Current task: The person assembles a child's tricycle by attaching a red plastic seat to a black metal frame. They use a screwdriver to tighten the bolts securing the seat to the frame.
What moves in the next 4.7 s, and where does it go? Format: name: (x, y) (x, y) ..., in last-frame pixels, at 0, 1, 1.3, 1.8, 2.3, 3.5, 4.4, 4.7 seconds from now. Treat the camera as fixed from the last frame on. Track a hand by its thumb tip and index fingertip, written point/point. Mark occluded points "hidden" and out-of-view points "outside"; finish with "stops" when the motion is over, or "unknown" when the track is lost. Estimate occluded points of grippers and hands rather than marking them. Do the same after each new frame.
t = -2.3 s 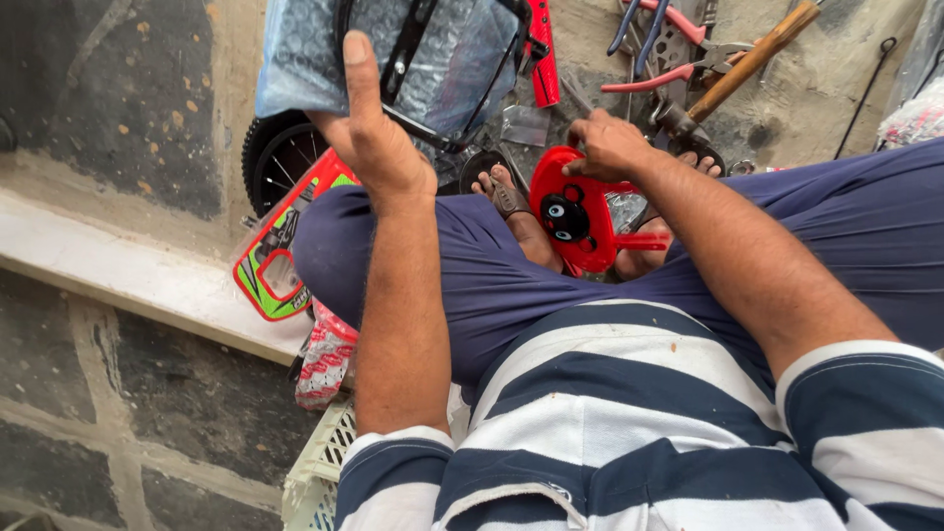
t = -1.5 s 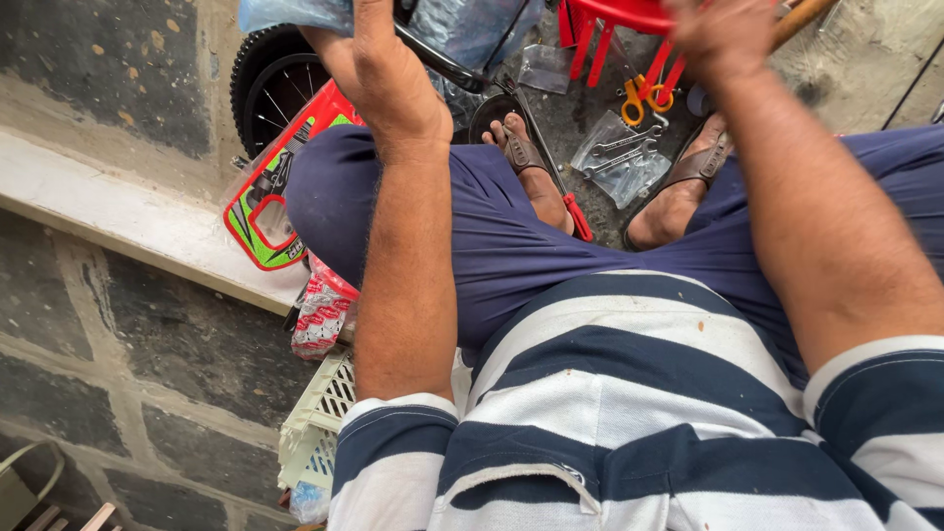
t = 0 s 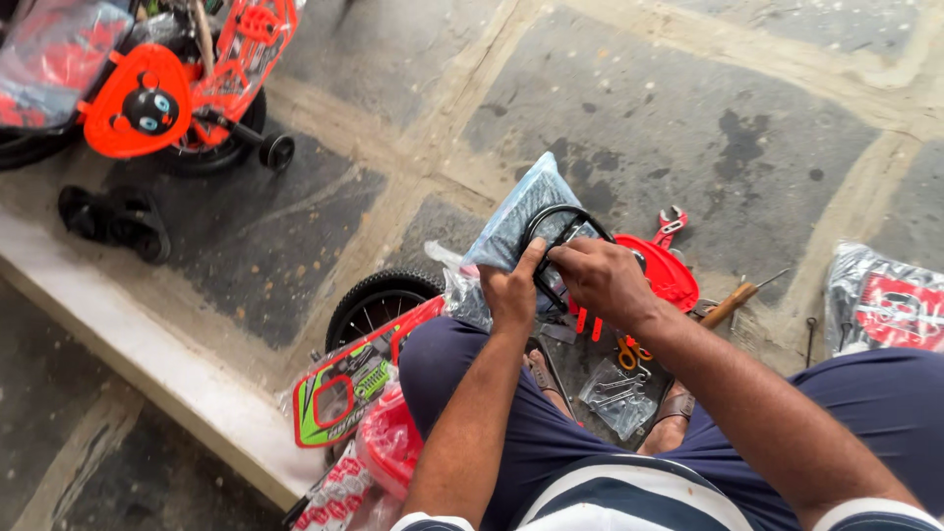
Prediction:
black metal rack with plastic-wrapped seat cushion: (537, 229) (547, 223) (548, 218) (547, 228) (545, 233) (555, 226) (554, 230) (562, 274)
right hand: (554, 266)/(556, 256) (558, 268)/(583, 269) (557, 271)/(575, 254) (579, 282)/(576, 276) (560, 266)/(580, 263) (561, 259)/(569, 253) (587, 265)/(586, 254) (624, 362)/(623, 350)

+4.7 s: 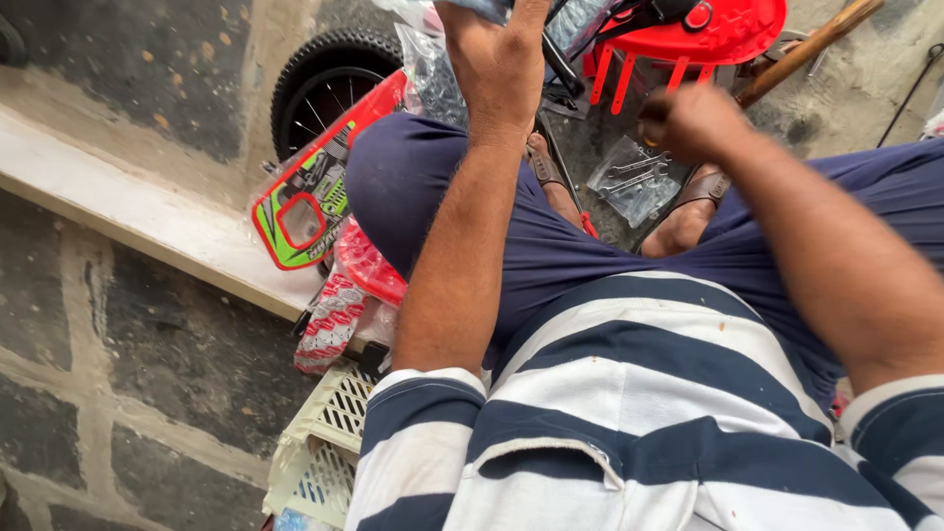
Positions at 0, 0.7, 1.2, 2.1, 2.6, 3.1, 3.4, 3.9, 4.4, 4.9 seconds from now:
black metal rack with plastic-wrapped seat cushion: (563, 22) outside outside outside outside outside outside outside outside (617, 64)
left hand: outside outside outside outside outside outside outside outside (642, 138)/(591, 4) (536, 199)/(486, 48)
right hand: (644, 133)/(644, 114) (621, 155)/(626, 155) (620, 161)/(620, 146) outside outside outside outside (679, 14)/outside outside (752, 89)/outside

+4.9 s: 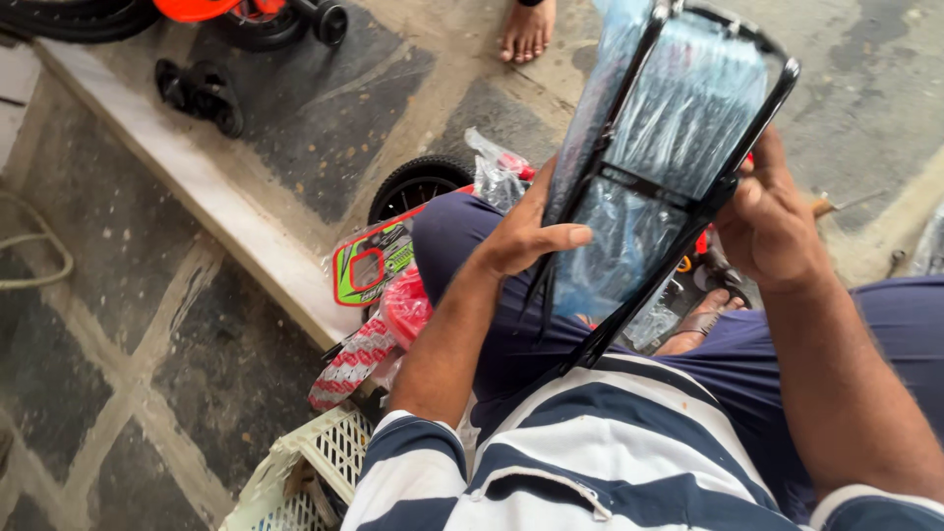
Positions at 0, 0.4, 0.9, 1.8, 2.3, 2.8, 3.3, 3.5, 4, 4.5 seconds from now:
black metal rack with plastic-wrapped seat cushion: (664, 162) (517, 232) (498, 260) (490, 261) (483, 257) (485, 254) (483, 248) (478, 246) (482, 244) (469, 226)
left hand: (586, 237)/(579, 142) (450, 320)/(455, 218) (438, 309)/(423, 289) (431, 315)/(412, 295) (438, 305)/(409, 293) (429, 303)/(410, 291) (432, 302)/(407, 294) (430, 298)/(405, 299) (436, 292)/(411, 292) (422, 283)/(408, 284)
right hand: (748, 187)/(735, 112) (603, 285)/(591, 195) (566, 271)/(553, 235) (547, 335)/(545, 271) (501, 337)/(528, 243) (519, 314)/(531, 236) (525, 319)/(537, 235) (530, 309)/(563, 224) (516, 322)/(519, 268) (506, 340)/(506, 246)

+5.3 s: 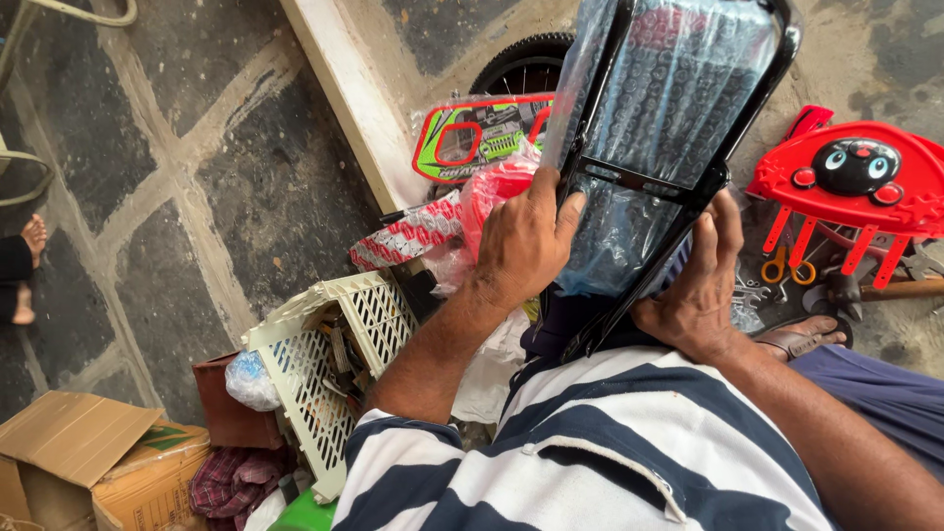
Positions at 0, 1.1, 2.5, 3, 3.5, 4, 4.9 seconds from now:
black metal rack with plastic-wrapped seat cushion: (656, 133) (642, 241) (653, 285) (648, 286) (640, 286) (629, 285) (618, 273)
left hand: (580, 199)/(556, 185) (621, 352)/(635, 311) (623, 270)/(605, 250) (620, 259)/(611, 233) (655, 250)/(614, 246) (599, 260)/(607, 243) (610, 307)/(574, 238)
right hand: (638, 278)/(709, 211) (696, 230)/(668, 176) (694, 296)/(755, 278) (667, 320)/(750, 285) (648, 330)/(726, 273) (644, 327)/(725, 296) (658, 320)/(722, 243)

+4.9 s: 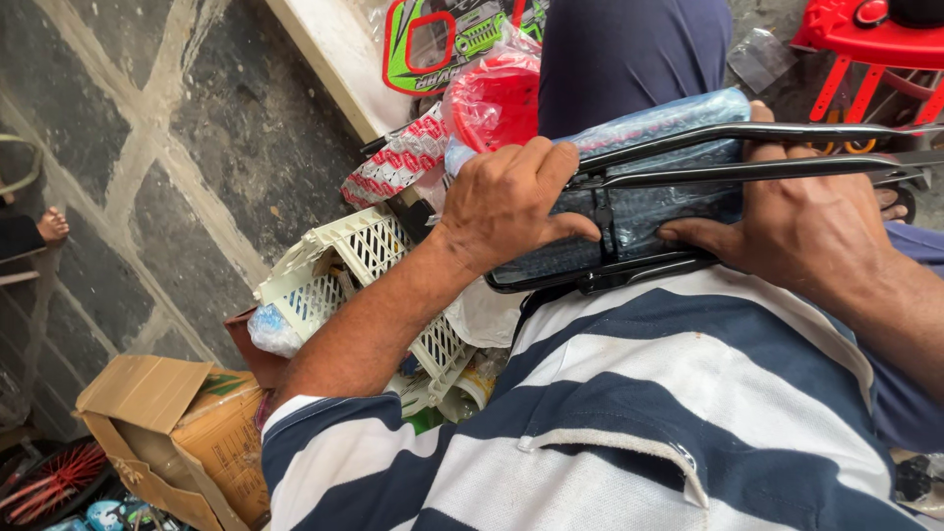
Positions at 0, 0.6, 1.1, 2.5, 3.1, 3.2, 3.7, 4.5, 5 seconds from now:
black metal rack with plastic-wrapped seat cushion: (619, 192) (616, 186) (623, 189) (644, 207) (632, 224) (632, 222) (628, 218) (662, 157) (683, 157)
left hand: (609, 239)/(559, 159) (619, 230)/(569, 150) (609, 231)/(554, 146) (599, 258)/(553, 156) (606, 254)/(554, 160) (607, 253)/(554, 156) (612, 254)/(548, 173) (572, 145)/(555, 104) (639, 184)/(575, 92)
right hand: (675, 239)/(755, 129) (659, 207)/(754, 98) (682, 237)/(767, 163) (788, 230)/(777, 195) (744, 233)/(743, 212) (747, 238)/(765, 247) (754, 227)/(744, 210) outside (783, 170)/(780, 157)

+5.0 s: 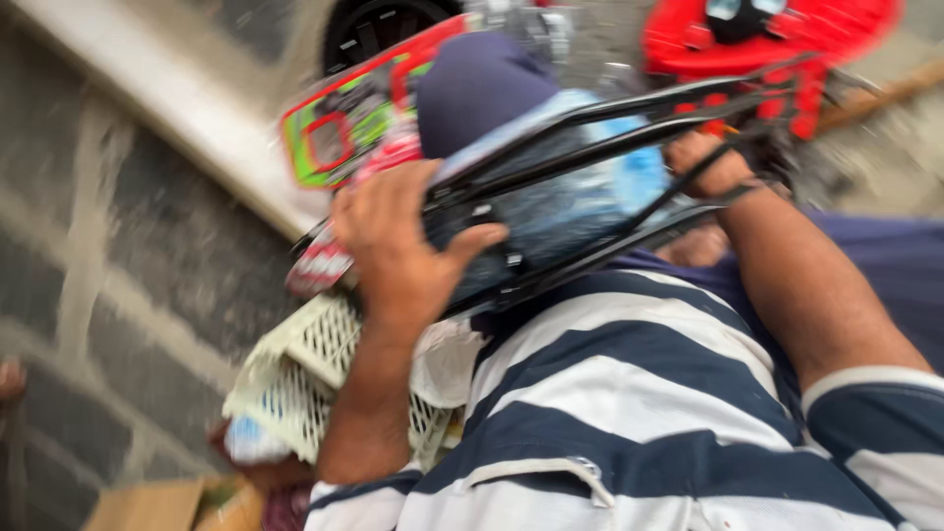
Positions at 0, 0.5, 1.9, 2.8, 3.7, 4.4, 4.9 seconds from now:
black metal rack with plastic-wrapped seat cushion: (538, 199) (511, 218) (501, 215) (507, 223) (509, 227) (527, 157) (546, 165)
left hand: (508, 233)/(433, 166) (507, 240)/(432, 173) (497, 209)/(463, 167) (501, 209)/(470, 166) (486, 200)/(469, 166) (451, 156)/(409, 122) (540, 243)/(456, 155)
right hand: (668, 155)/(663, 144) (632, 140)/(628, 128) (515, 221)/(509, 216) (505, 222)/(509, 198) (529, 246)/(539, 230) (861, 131)/(866, 117) (657, 148)/(652, 138)

